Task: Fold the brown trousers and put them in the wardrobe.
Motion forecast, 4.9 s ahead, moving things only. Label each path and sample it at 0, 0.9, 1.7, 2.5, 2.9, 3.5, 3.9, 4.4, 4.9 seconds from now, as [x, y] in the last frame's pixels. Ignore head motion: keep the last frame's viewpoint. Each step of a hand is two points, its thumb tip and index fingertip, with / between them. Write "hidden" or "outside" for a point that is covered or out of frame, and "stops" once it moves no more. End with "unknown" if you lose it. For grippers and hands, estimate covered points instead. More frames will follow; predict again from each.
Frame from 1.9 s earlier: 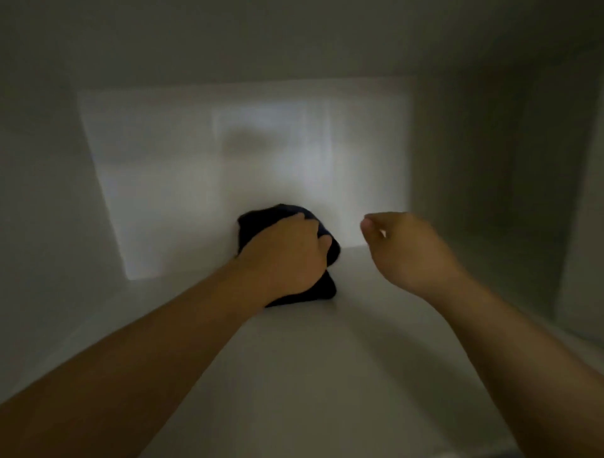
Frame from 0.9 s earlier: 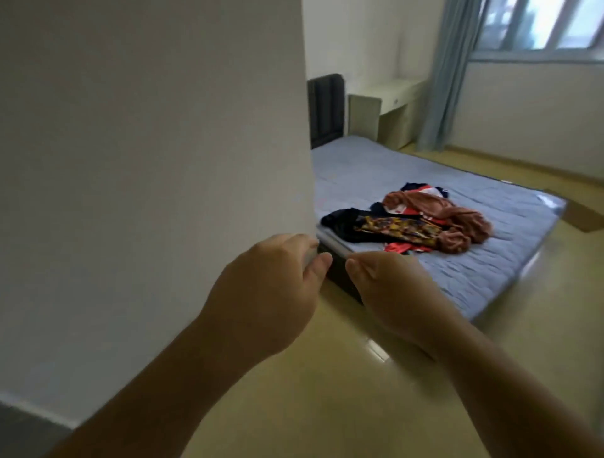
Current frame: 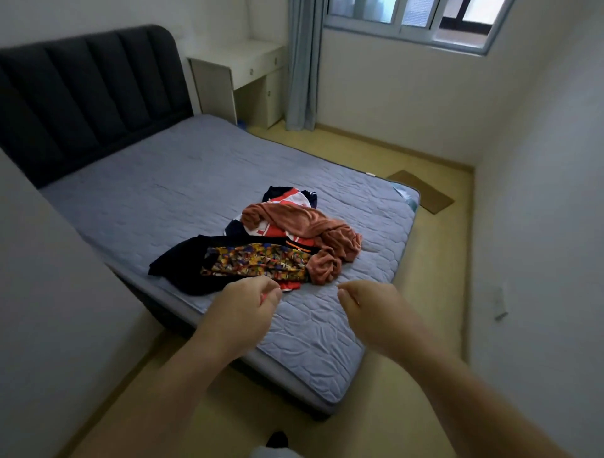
brown fleece trousers: [311, 231] [311, 231] [314, 229] [345, 183] [385, 139] [403, 83] [419, 78] [434, 77] [434, 68]
left hand: [279, 287]/[281, 290] [390, 218]/[387, 222] [339, 242]/[331, 246] [368, 180]/[368, 177] [423, 79]/[422, 64] outside outside outside outside
right hand: [340, 288]/[347, 307] [423, 201]/[412, 198] [380, 213]/[372, 214] [384, 188]/[376, 185] [401, 111]/[401, 107] outside outside outside outside

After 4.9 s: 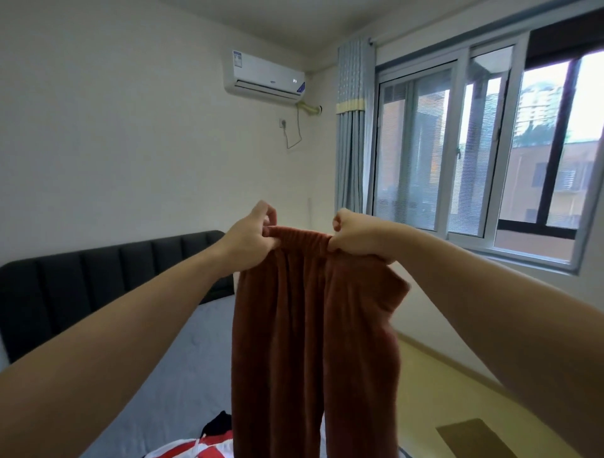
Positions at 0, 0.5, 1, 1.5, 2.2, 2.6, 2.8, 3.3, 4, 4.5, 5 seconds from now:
brown fleece trousers: [316, 345] [322, 351] [301, 345] [302, 346] [374, 349] [366, 339] [356, 322] [348, 300] [368, 294] [376, 298] [331, 303]
left hand: [279, 238]/[276, 227] [353, 280]/[333, 246] [302, 243]/[308, 236] [289, 228]/[289, 230] [336, 259]/[338, 250] [350, 240]/[343, 229] [341, 240]/[339, 236] [331, 225]/[325, 217] [344, 237]/[341, 234] [351, 243]/[348, 245] [302, 250]/[298, 252]
right hand: [331, 245]/[333, 238] [346, 242]/[338, 245] [352, 251]/[342, 265] [326, 243]/[331, 247] [380, 254]/[385, 248] [386, 247]/[393, 234] [369, 243]/[376, 229] [352, 236]/[347, 230] [369, 241]/[362, 239] [380, 242]/[368, 245] [321, 251]/[315, 250]

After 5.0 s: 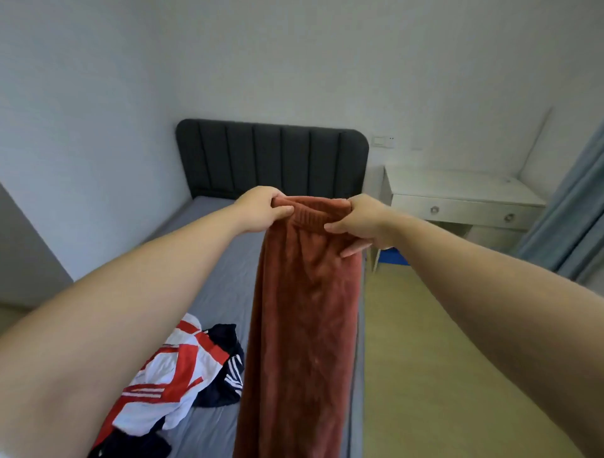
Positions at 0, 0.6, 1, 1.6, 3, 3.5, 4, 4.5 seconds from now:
brown fleece trousers: [304, 335] [326, 221] [276, 383] outside [295, 453] [294, 452] [295, 437] [298, 441]
left hand: [292, 208]/[288, 208] [282, 152]/[285, 165] [233, 429]/[242, 428] outside outside outside outside outside
right hand: [323, 229]/[324, 220] [322, 192]/[322, 185] [281, 449]/[272, 427] outside outside/[325, 456] [312, 388]/[312, 390] [305, 340]/[302, 337] [323, 343]/[325, 341]

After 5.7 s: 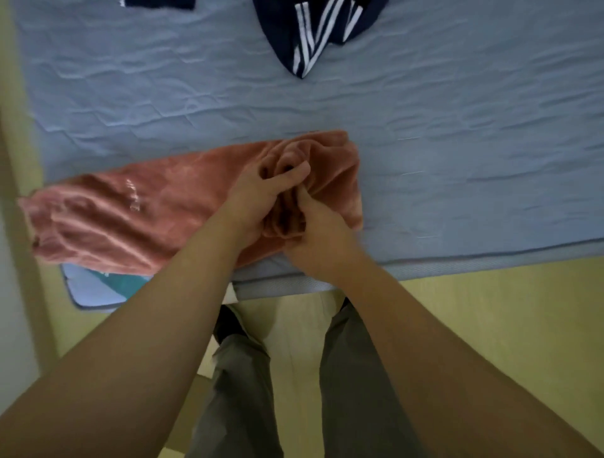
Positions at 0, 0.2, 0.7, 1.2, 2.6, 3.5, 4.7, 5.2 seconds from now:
brown fleece trousers: [208, 198] [175, 194] [128, 220] [136, 220] [256, 200] [180, 211] outside hidden
left hand: [302, 166]/[307, 163] [212, 197]/[224, 196] [32, 208]/[43, 208] [39, 211]/[50, 221] [239, 214]/[242, 189] [144, 222]/[151, 232] outside unknown
right hand: [285, 234]/[289, 179] [236, 257]/[215, 208] [89, 274]/[71, 254] [176, 195]/[196, 178] [307, 159]/[331, 151] [124, 240]/[133, 190] outside unknown

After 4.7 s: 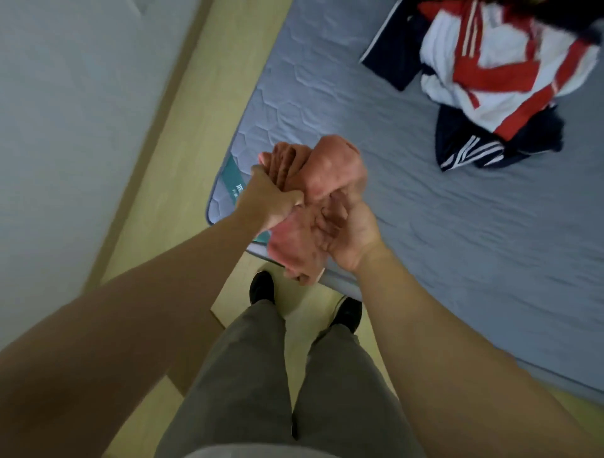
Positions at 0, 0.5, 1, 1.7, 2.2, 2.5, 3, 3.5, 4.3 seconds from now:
brown fleece trousers: [310, 203] outside outside outside outside hidden hidden hidden hidden
left hand: [304, 198]/[275, 177] outside outside outside outside unknown
right hand: [346, 182]/[319, 195] outside outside outside unknown

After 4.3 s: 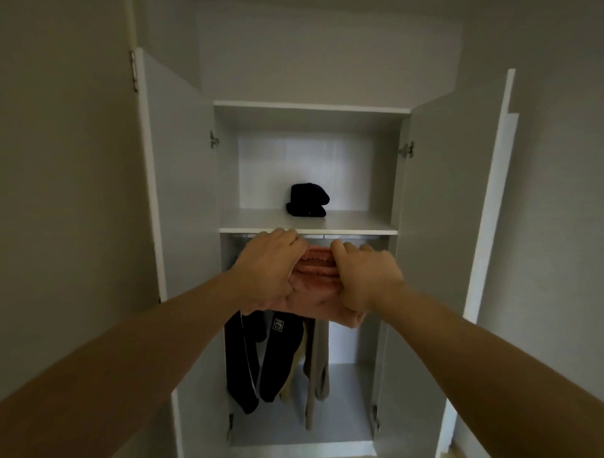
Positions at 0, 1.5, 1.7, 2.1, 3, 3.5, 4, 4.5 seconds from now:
brown fleece trousers: [313, 288] [258, 211] [260, 210] [258, 204] stops
left hand: [289, 287]/[301, 255] [246, 209]/[249, 196] [256, 212]/[251, 201] [258, 208]/[253, 196] [289, 190]/[289, 185] [300, 202]/[303, 191] [293, 202]/[292, 189] [343, 202]/[345, 197]
right hand: [345, 290]/[338, 254] [269, 202]/[266, 201] [258, 197]/[257, 200] [264, 199]/[264, 196] [300, 182]/[301, 181] [312, 199]/[316, 195] [305, 202]/[306, 192] [355, 196]/[361, 194]

